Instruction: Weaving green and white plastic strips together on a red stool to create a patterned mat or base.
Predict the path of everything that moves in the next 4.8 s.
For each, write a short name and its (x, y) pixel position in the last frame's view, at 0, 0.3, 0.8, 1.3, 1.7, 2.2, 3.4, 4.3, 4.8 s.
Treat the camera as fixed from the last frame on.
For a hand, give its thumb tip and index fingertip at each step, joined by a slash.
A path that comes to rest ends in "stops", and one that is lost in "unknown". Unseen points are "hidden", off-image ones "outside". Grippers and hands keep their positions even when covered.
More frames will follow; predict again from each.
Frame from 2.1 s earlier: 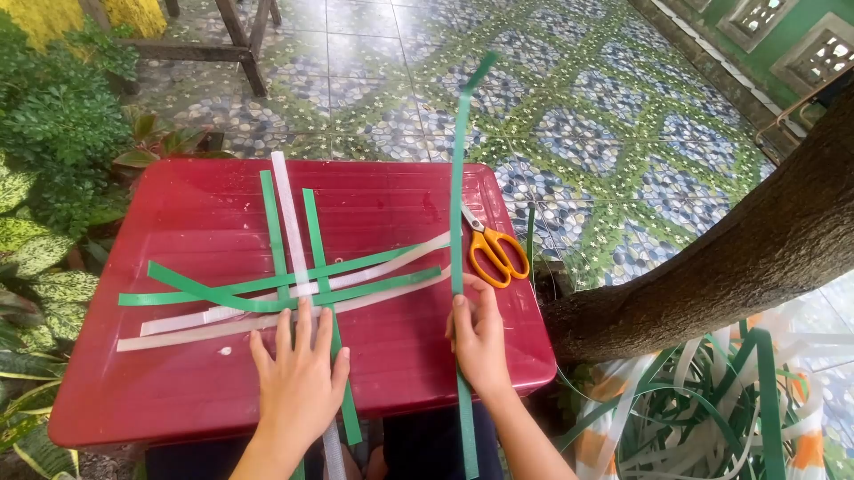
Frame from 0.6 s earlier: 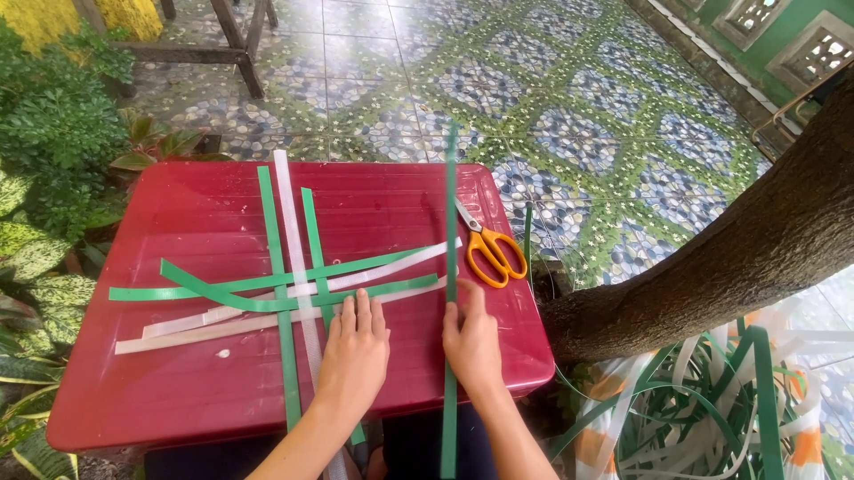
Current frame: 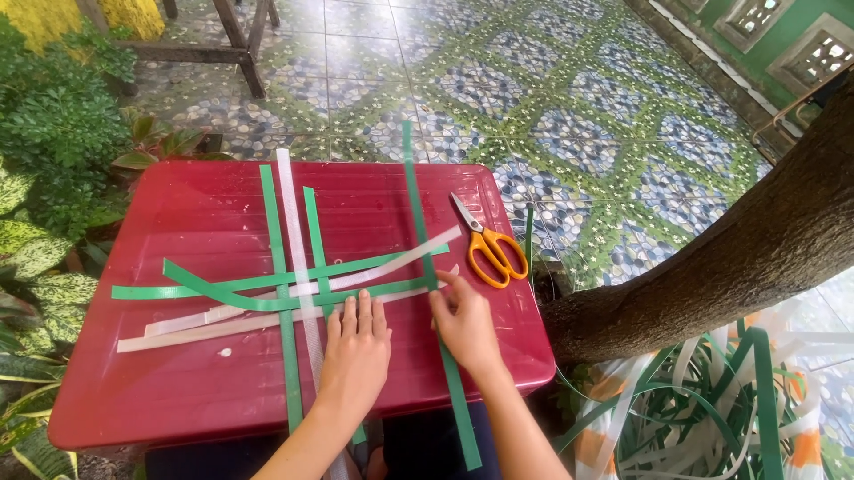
long dark green plastic strip: (432, 287) (419, 291) (467, 270) (476, 278) (475, 283) (411, 291) (376, 302) (350, 303) (347, 302)
left hand: (388, 332)/(377, 299) (382, 329)/(375, 304) (371, 313)/(374, 301) (374, 312)/(374, 293) (375, 305)/(371, 294) (376, 306)/(372, 294) (339, 334)/(327, 314) stops
right hand: (432, 294)/(432, 276) (422, 304)/(423, 284) (466, 275)/(471, 270) (463, 274)/(470, 293) (481, 269)/(465, 305) (410, 299)/(420, 294) (380, 317)/(384, 305) (350, 332)/(358, 305) (348, 333)/(353, 316)

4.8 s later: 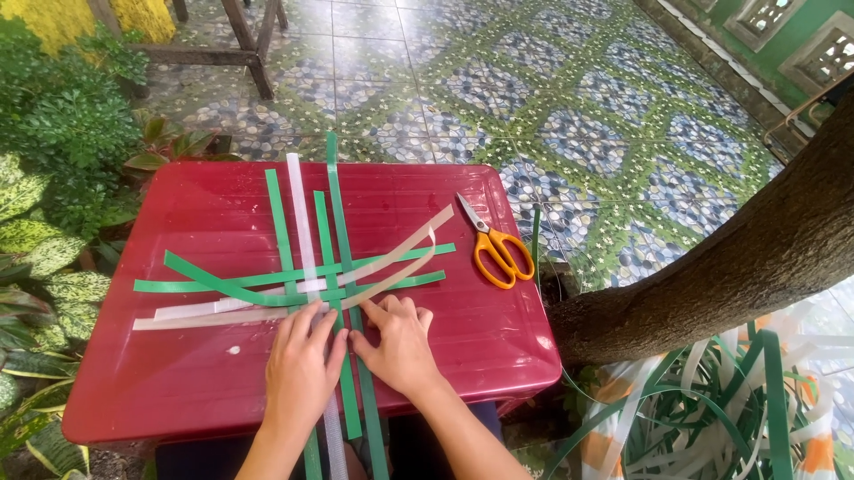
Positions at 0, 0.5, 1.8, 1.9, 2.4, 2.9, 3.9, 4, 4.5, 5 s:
woven green and white plastic strips: (318, 291) (321, 291) (337, 294) (337, 294) (335, 295) (331, 294) (320, 294) (321, 295) (314, 296) (325, 307)
long dark green plastic strip: (354, 301) (354, 303) (371, 309) (370, 310) (370, 308) (362, 309) (349, 307) (348, 309) (349, 310) (309, 343)
green plastic strip: (291, 291) (291, 291) (312, 291) (312, 291) (311, 292) (305, 292) (293, 290) (293, 289) (282, 292) (280, 296)
left hand: (343, 333)/(333, 314) (344, 335)/(334, 312) (351, 354)/(350, 317) (350, 354)/(350, 318) (351, 357)/(349, 319) (351, 354)/(345, 317) (333, 364)/(314, 323) (324, 372)/(315, 323) (250, 360)/(274, 332) (297, 349)/(288, 308)
right hand: (354, 332)/(359, 315) (357, 329)/(360, 307) (387, 302)/(386, 283) (383, 304)/(384, 284) (375, 303)/(375, 278) (364, 302)/(366, 276) (356, 340)/(367, 291) (363, 366)/(367, 303) (340, 406)/(333, 357) (321, 348)/(331, 347)

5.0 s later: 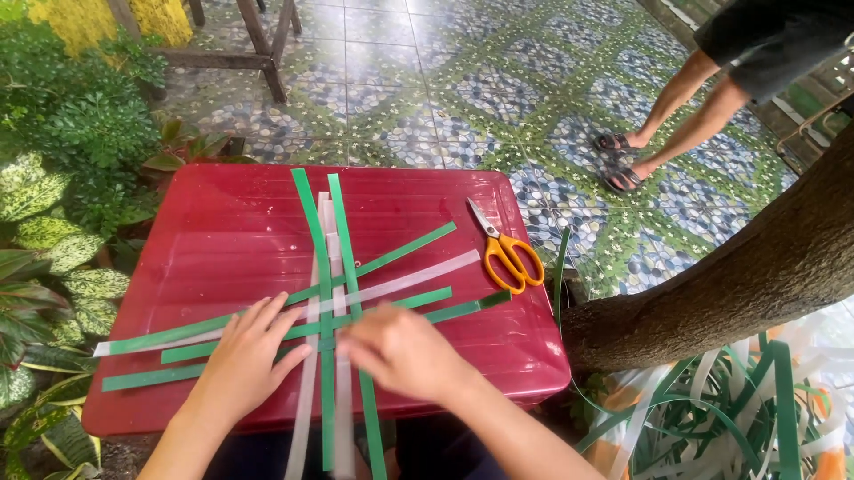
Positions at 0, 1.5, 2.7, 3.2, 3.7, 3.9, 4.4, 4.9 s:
long dark green plastic strip: (320, 344) (329, 348) (336, 351) (334, 353) (336, 352) (336, 350) (342, 349) (347, 351)
green plastic strip: (294, 297) (312, 298) (314, 305) (316, 303) (320, 293) (350, 272) (365, 267) (369, 278)
left hand: (309, 350)/(301, 310) (320, 342)/(317, 309) (317, 344)/(317, 336) (310, 342)/(312, 337) (313, 341)/(307, 335) (316, 343)/(306, 335) (320, 341)/(324, 320) (319, 337)/(344, 294)
right hand: (336, 349)/(344, 349) (380, 299)/(369, 293) (381, 353)/(378, 315) (387, 333)/(391, 325) (383, 332)/(391, 322) (385, 326)/(380, 307) (385, 295)/(385, 277) (382, 283)/(382, 263)

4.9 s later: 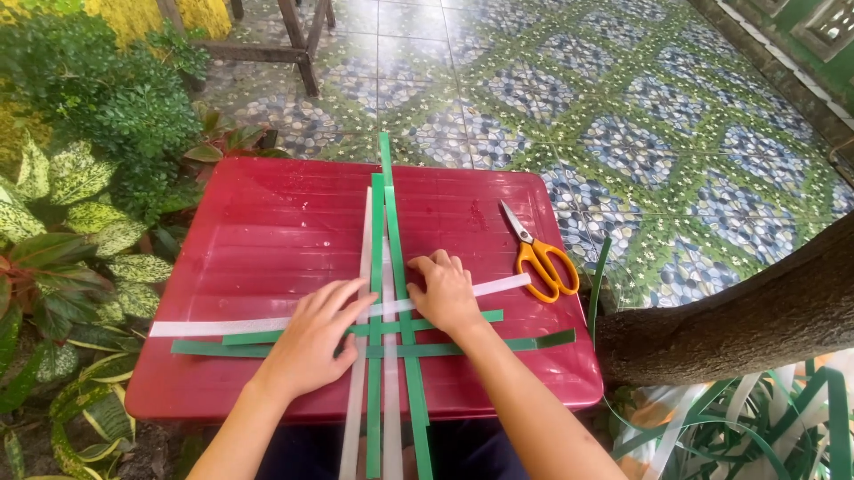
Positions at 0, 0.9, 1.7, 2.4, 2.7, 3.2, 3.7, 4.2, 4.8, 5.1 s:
woven green and white plastic strips: (382, 317) (379, 330) (376, 361) (379, 363) (379, 360) (381, 355) (382, 340) (381, 337) (385, 337) (388, 336)
long dark green plastic strip: (376, 352) (374, 369) (350, 401) (354, 401) (355, 401) (360, 395) (368, 385) (374, 383) (377, 378) (378, 377)
green plastic strip: (399, 280) (397, 280) (404, 282) (417, 275) (416, 261) (411, 280) (387, 297) (385, 292) (387, 288) (394, 288)
left hand: (351, 338)/(376, 296) (353, 357)/(393, 318) (343, 384)/(392, 349) (345, 384)/(395, 349) (345, 383)/(396, 347) (352, 379)/(397, 338) (349, 369)/(387, 336) (356, 367)/(387, 332) stops
right hand: (412, 285)/(412, 265) (410, 267)/(401, 250) (407, 216)/(423, 198) (412, 223)/(407, 226) (412, 215)/(408, 216) (395, 249)/(387, 248) (405, 286)/(394, 276) (393, 309)/(420, 308) (397, 298)/(410, 306) (446, 369)/(418, 296)

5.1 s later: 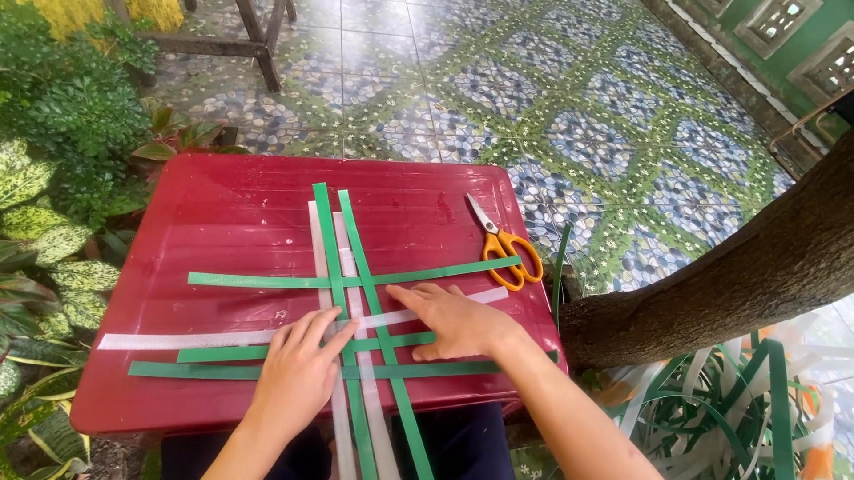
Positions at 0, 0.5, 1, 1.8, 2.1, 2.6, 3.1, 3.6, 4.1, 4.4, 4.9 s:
woven green and white plastic strips: (355, 329) (355, 328) (354, 327) (353, 325) (351, 325) (352, 325) (351, 331) (332, 309) (327, 307) (326, 299) (328, 298)
long dark green plastic strip: (347, 372) (349, 372) (349, 372) (351, 370) (349, 370) (349, 370) (349, 377) (364, 339) (355, 344) (366, 325) (367, 323)
green plastic strip: (358, 281) (358, 281) (359, 275) (355, 294) (362, 295) (359, 301) (353, 311) (315, 286) (299, 291) (297, 291) (294, 303)
left hand: (328, 360)/(356, 322) (326, 357)/(356, 322) (323, 355)/(355, 322) (326, 348)/(331, 303) (324, 347)/(331, 304) (321, 350)/(332, 314) (319, 351)/(326, 326) (308, 336)/(302, 323) (254, 374)/(303, 321) (276, 370)/(305, 318) (272, 343)/(276, 301)
right hand: (414, 358)/(384, 287) (384, 367)/(368, 274) (390, 276)/(385, 267) (390, 289)/(381, 286) (357, 332)/(374, 287) (373, 316)/(376, 294) (367, 322)/(371, 299) (369, 329)/(378, 317) (395, 346)/(371, 306) (398, 308)/(384, 276) (345, 351)/(362, 298)

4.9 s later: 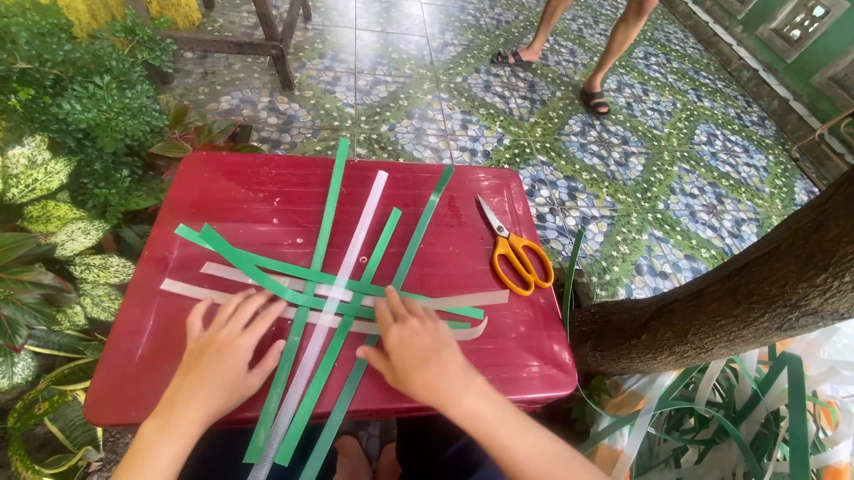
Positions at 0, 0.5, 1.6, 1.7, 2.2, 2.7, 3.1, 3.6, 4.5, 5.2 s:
woven green and white plastic strips: (338, 300) (348, 299) (360, 298) (361, 298) (362, 298) (363, 297) (370, 296) (362, 297) stops
long dark green plastic strip: (376, 327) (397, 313) (391, 313) (393, 312) (392, 314) (392, 314) (392, 311) (390, 313) (395, 315) (397, 316)
green plastic strip: (304, 304) (317, 306) (335, 305) (337, 304) (339, 306) (343, 305) (325, 292) (316, 298) (338, 297) (341, 296)
left hand: (282, 343)/(286, 301) (308, 344)/(280, 284) (332, 342)/(327, 279) (335, 341)/(331, 275) (335, 342)/(333, 276) (339, 341)/(336, 275) (365, 337)/(353, 272) (330, 316)/(298, 293) (332, 307)/(334, 291) (345, 320)/(336, 298)
right hand: (354, 354)/(372, 301) (402, 313)/(396, 267) (397, 327)/(386, 263) (396, 327)/(387, 262) (393, 327)/(387, 262) (393, 328)/(386, 265) (393, 329)/(388, 262) (390, 328)/(388, 263) (363, 331)/(376, 279) (339, 335)/(379, 277)

